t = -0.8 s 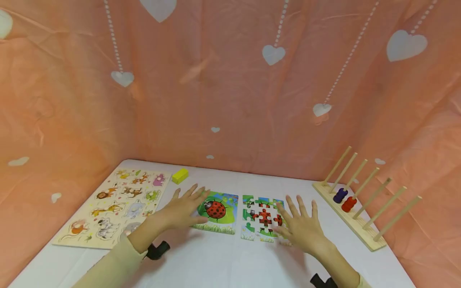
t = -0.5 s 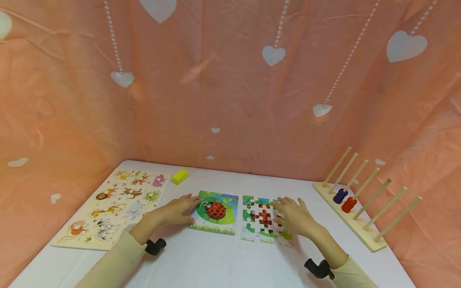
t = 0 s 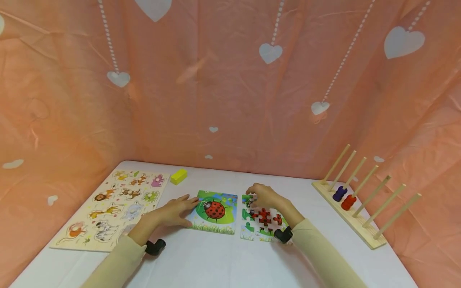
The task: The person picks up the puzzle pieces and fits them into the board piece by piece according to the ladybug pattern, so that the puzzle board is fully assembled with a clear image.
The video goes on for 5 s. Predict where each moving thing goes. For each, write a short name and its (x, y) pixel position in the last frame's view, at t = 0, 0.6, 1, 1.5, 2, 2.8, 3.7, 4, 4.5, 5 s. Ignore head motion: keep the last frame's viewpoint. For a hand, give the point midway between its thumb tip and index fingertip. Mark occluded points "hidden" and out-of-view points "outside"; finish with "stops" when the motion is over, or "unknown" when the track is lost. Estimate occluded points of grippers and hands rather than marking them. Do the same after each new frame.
green corner puzzle piece: (247, 199) (246, 198) (247, 198) (248, 196) (232, 197) (212, 196) (205, 196) stops
right hand: (246, 201) (241, 200) (242, 200) (244, 195) (229, 190) (209, 197) (204, 208) (202, 212) unknown

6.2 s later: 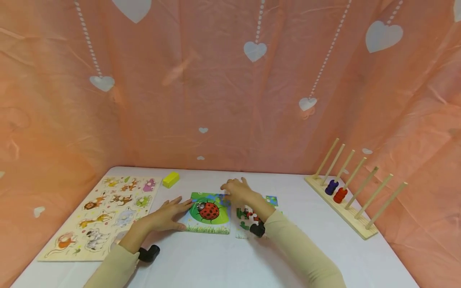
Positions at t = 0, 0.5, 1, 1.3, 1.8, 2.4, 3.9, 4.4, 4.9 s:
blue-green edge puzzle piece: (256, 199) (256, 199) (254, 198) (254, 197) (253, 196) (223, 195) (208, 196) stops
right hand: (219, 195) (251, 196) (252, 198) (253, 199) (250, 197) (219, 195) (203, 199) (205, 194) (201, 210)

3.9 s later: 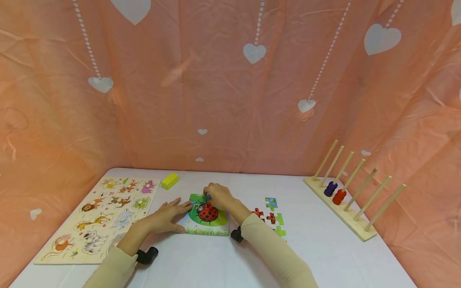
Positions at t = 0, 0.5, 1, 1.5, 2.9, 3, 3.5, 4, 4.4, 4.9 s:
right hand: (202, 200) (204, 195) (199, 212) (196, 211) (209, 202) (218, 199) (262, 193) (267, 202) stops

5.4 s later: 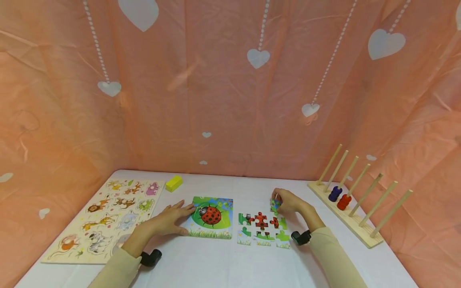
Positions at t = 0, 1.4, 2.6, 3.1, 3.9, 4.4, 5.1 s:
blue corner puzzle piece: (275, 204) (234, 202) (225, 203) stops
right hand: (273, 206) (232, 199) (218, 208) (217, 209) (217, 208) (217, 219) (215, 222)

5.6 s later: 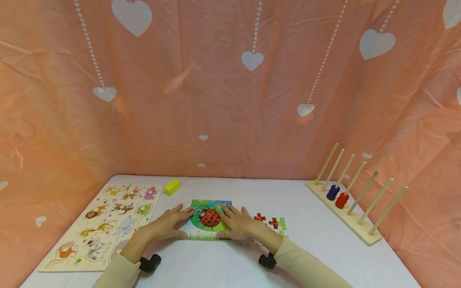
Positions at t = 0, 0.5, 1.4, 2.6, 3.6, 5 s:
ladybug face puzzle piece: hidden hidden (243, 218) (211, 214) (203, 215) (197, 215)

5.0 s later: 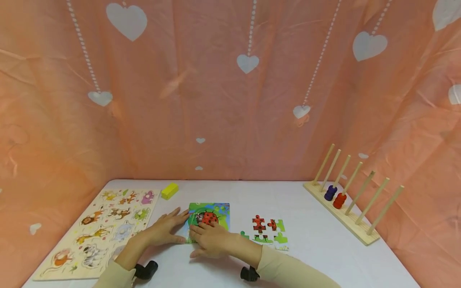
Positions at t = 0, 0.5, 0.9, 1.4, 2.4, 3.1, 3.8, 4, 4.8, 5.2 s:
right hand: (186, 245) (185, 244) (184, 243) (184, 243) (252, 224) (253, 224) (251, 218) (251, 220) (254, 224) (250, 222)

